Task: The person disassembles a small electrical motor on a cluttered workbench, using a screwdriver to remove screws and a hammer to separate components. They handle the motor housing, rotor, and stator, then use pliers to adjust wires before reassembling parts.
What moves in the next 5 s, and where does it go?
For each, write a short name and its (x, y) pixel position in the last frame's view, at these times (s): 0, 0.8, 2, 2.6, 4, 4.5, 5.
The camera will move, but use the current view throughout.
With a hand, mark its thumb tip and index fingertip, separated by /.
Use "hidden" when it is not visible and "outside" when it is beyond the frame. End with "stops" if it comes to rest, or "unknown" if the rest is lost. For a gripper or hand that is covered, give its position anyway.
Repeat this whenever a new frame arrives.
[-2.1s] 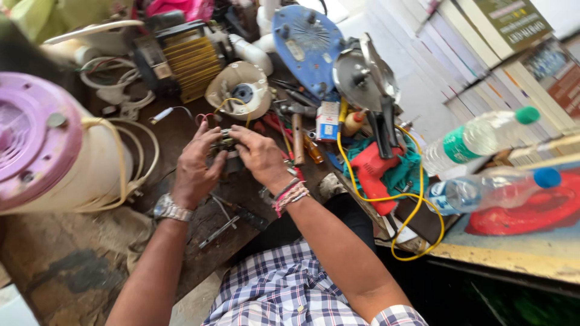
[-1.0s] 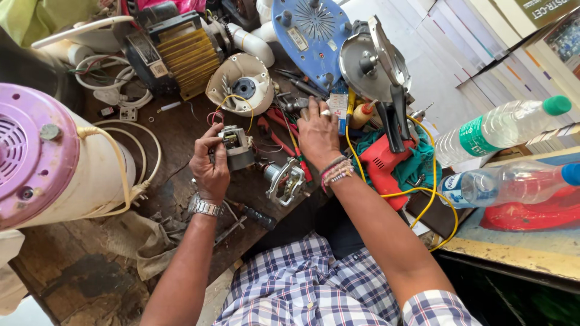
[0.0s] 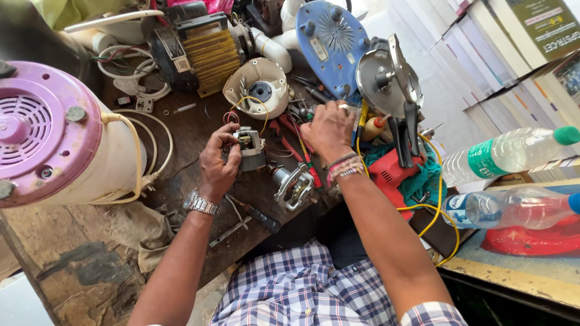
motor stator with wires: (249, 151) (253, 142) (253, 145) (252, 144) (250, 147) (248, 146) (251, 136)
small green screwdriver: (308, 115) (279, 117) (279, 124) (279, 123) (256, 130) (256, 128) (329, 123)
left hand: (236, 145)/(235, 138) (245, 127)/(246, 118) (244, 129)/(241, 125) (240, 124)/(239, 120) (242, 127)/(243, 117) (251, 138)/(240, 117) (265, 147)/(247, 116)
right hand: (309, 126)/(320, 115) (276, 115)/(280, 112) (271, 122)/(279, 116) (271, 121)/(278, 116) (252, 134)/(250, 123) (253, 130)/(253, 118) (312, 126)/(307, 118)

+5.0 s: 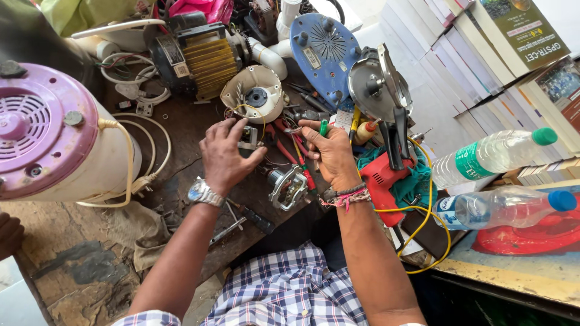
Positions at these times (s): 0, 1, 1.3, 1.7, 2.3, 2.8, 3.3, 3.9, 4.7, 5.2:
motor stator with wires: (247, 140) (219, 161) (216, 151) (231, 144) (243, 167) (250, 167) stops
small green screwdriver: (324, 129) (291, 148) (297, 143) (262, 155) (254, 162) (272, 159) (286, 149) (277, 140) stops
left hand: (261, 151)/(243, 121) (217, 186)/(217, 147) (220, 169)/(209, 128) (212, 158)/(214, 115) (206, 151)/(196, 140) (236, 158)/(232, 151) stops
right hand: (306, 131)/(302, 124) (280, 146)/(280, 138) (284, 142)/(285, 130) (249, 180)/(248, 106) (255, 189)/(235, 131) (272, 166)/(270, 150) (276, 148)/(275, 144) (270, 134)/(271, 133) (262, 141)/(265, 138) (262, 142)/(265, 137)

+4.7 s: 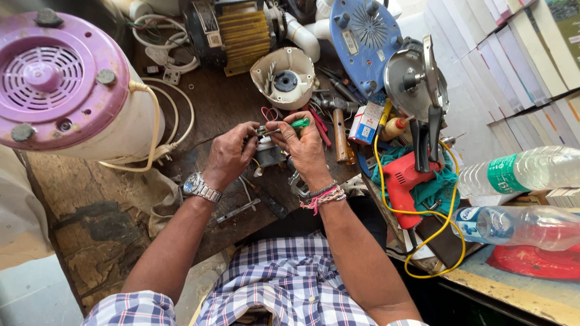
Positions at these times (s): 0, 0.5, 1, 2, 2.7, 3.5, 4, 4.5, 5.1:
motor stator with wires: (268, 150) (267, 149) (267, 149) (262, 139) (265, 146) (266, 146) (270, 146) (253, 147) (246, 150)
small green screwdriver: (295, 125) (295, 125) (297, 123) (270, 152) (229, 211) (280, 132) (282, 131) (369, 150) (329, 219)
left hand: (256, 138)/(256, 126) (256, 138)/(256, 128) (253, 133)/(252, 127) (252, 125)/(249, 123) (248, 125)/(244, 123) (247, 133)/(252, 113) (252, 136)/(253, 114) (225, 127)/(215, 108) (250, 171)/(240, 113)
right hand: (284, 124)/(287, 121) (284, 125)/(287, 121) (286, 120)/(290, 117) (266, 149)/(270, 145) (239, 200)/(238, 198) (270, 138)/(268, 124) (283, 126)/(279, 120) (352, 140)/(355, 135) (314, 214)/(316, 206)

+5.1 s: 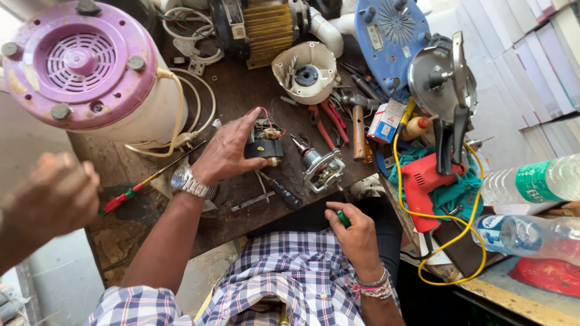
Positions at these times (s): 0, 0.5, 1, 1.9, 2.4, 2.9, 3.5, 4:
motor stator with wires: (264, 143) (257, 120) (251, 95) (257, 108) stops
small green screwdriver: (343, 217) (323, 233) (330, 236) (372, 264) (366, 227) (360, 195) (381, 182) (353, 134)
left hand: (266, 164)/(260, 106) (333, 130)/(333, 132) (253, 102)/(235, 70) (255, 176)/(243, 152) (248, 171)/(223, 145) (341, 159)/(342, 161) (264, 192)/(259, 167) (264, 190)/(232, 151)
right hand: (328, 212)/(329, 204) (308, 230)/(310, 221) (316, 232)/(318, 225) (338, 260)/(331, 244) outside/(436, 320) (348, 196)/(354, 179) (374, 182)/(383, 177) (351, 154)/(351, 140)

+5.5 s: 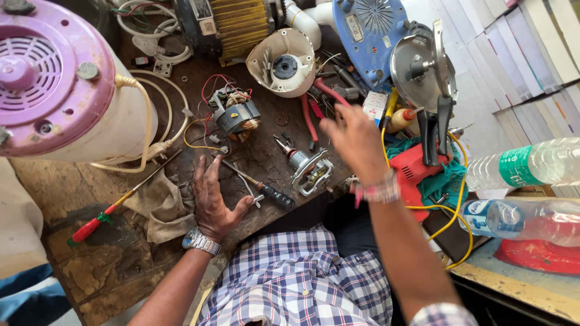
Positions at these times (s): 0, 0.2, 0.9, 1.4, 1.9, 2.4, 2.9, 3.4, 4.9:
motor rotor with white fan: (298, 159) (298, 159) (247, 162) (247, 154) (247, 149) (255, 143) (194, 144) (231, 154) (273, 143)
round metal motor end bracket: (313, 173) (313, 173) (268, 175) (273, 164) (274, 158) (280, 158) (195, 145) (236, 157) (274, 141)
wooden-handled hammer: (346, 121) (346, 121) (346, 121) (346, 121) (346, 121) (346, 121) (346, 121) (342, 104) (336, 170)
left hand: (254, 197)/(218, 158) (251, 194)/(216, 157) (244, 153)/(259, 156) (244, 147)/(253, 145) (243, 141)/(250, 135) (252, 129)/(256, 124) (155, 134)/(185, 115) (191, 132)/(237, 121) (240, 124)/(270, 116)
right hand: (323, 126)/(338, 109) (289, 185)/(327, 134) (297, 159)/(305, 138) (325, 119)/(322, 119) (287, 137)/(294, 110) (272, 175)/(285, 133) (284, 173)/(288, 157) (334, 128)/(338, 107) (331, 200)/(342, 173)

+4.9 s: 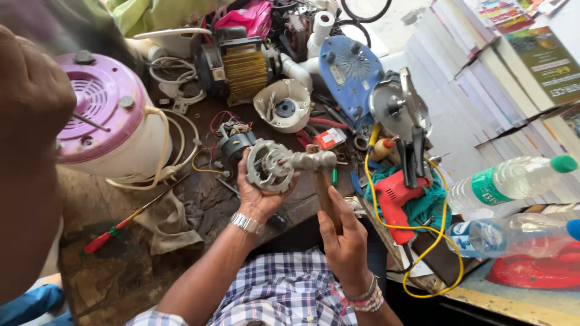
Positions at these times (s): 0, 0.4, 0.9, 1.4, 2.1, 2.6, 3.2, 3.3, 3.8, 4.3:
motor rotor with white fan: (269, 167) (270, 171) (271, 171) (273, 180) (285, 184) (268, 194) (266, 158) (268, 159) (250, 154) (234, 162)
round metal motor end bracket: (271, 167) (274, 171) (275, 172) (277, 180) (282, 183) (323, 154) (335, 144) stops
wooden-handled hammer: (322, 186) (341, 188) (331, 189) (327, 194) (338, 207) (338, 207) (338, 207) (338, 207) (338, 207) hidden
left hand: (243, 154)/(270, 148) (244, 161)/(274, 154) (242, 160)/(272, 152) (246, 169)/(278, 161) (263, 173)/(292, 169) (263, 189)/(263, 188) (257, 158)/(259, 149) (260, 160)/(261, 150) (244, 153)/(247, 148) (228, 160)/(229, 157)
right hand: (323, 221)/(332, 195) (337, 219)/(353, 195) (332, 224)/(342, 199) (334, 221)/(333, 203) (268, 206)/(287, 159) (315, 181)/(318, 136) (275, 195)/(296, 156) (275, 189)/(293, 153) (277, 182)/(284, 158) (302, 178)/(304, 165)

